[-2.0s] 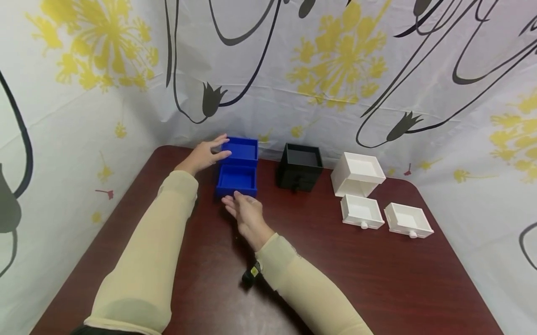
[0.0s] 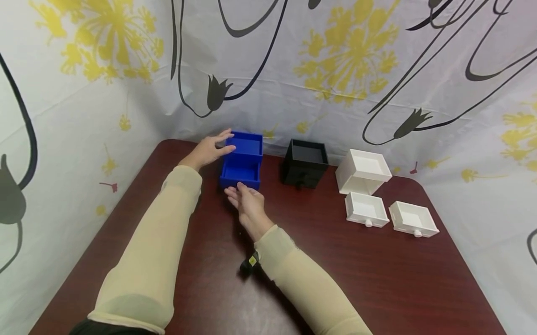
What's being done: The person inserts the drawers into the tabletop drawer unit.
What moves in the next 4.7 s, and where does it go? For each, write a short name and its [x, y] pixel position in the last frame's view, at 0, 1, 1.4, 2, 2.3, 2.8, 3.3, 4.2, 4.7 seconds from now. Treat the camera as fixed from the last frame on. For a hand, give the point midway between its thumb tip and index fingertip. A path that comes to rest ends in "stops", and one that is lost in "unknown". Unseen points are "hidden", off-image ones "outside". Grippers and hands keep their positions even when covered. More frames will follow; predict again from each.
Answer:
right hand: [241, 183] [242, 178] [242, 176] [242, 174] [242, 173] [243, 171] stops

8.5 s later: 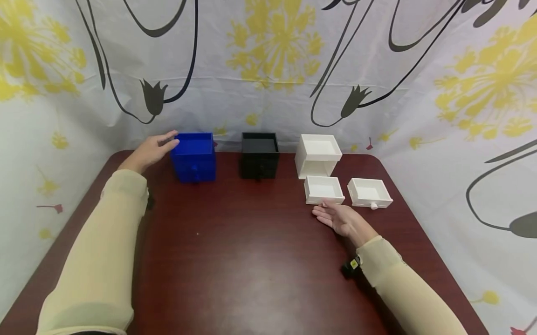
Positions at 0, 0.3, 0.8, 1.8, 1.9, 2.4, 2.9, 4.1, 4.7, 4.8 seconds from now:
white plastic drawer: [324, 190] [324, 190] [324, 190] [325, 191] [324, 191] [325, 189] [324, 184] [320, 182] stops
left hand: [184, 137] [193, 127] [275, 128] [319, 145] stops
right hand: [327, 202] [327, 203] [326, 204] [326, 205] [326, 205] [326, 203] [327, 196] [321, 194] stops

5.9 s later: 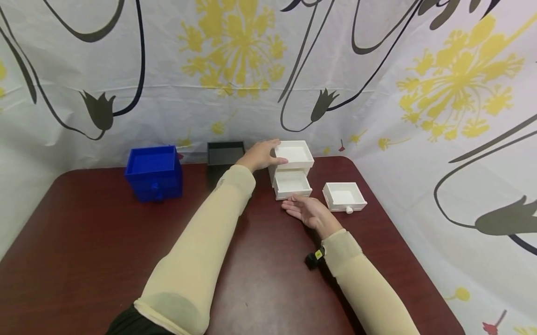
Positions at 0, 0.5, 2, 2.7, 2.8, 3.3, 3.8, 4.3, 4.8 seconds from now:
white plastic drawer: [293, 185] [292, 184] [289, 182] [289, 183] [288, 183] [286, 182] stops
right hand: [296, 196] [295, 194] [294, 191] [294, 189] [293, 188] [292, 188] stops

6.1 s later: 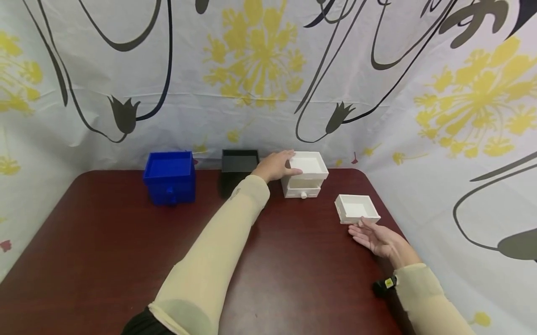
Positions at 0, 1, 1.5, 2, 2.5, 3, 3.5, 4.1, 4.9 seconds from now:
white plastic drawer: [357, 208] [327, 197] [313, 194] [311, 193] stops
right hand: [363, 221] [334, 212] [320, 208] [315, 207] [313, 206] [312, 204] [312, 206] [315, 204] [315, 202]

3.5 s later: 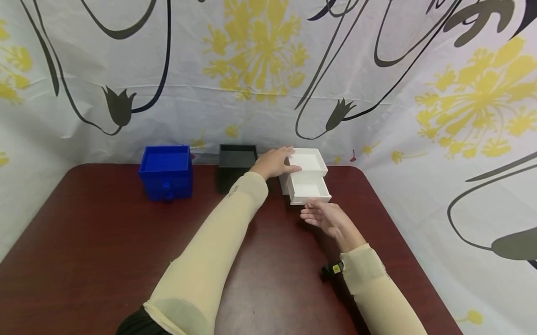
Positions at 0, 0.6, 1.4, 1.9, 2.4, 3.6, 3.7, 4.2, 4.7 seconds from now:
right hand: [311, 204] [314, 202] [315, 200] [314, 198] [314, 197] [314, 193] [314, 192] [312, 190] [311, 189]

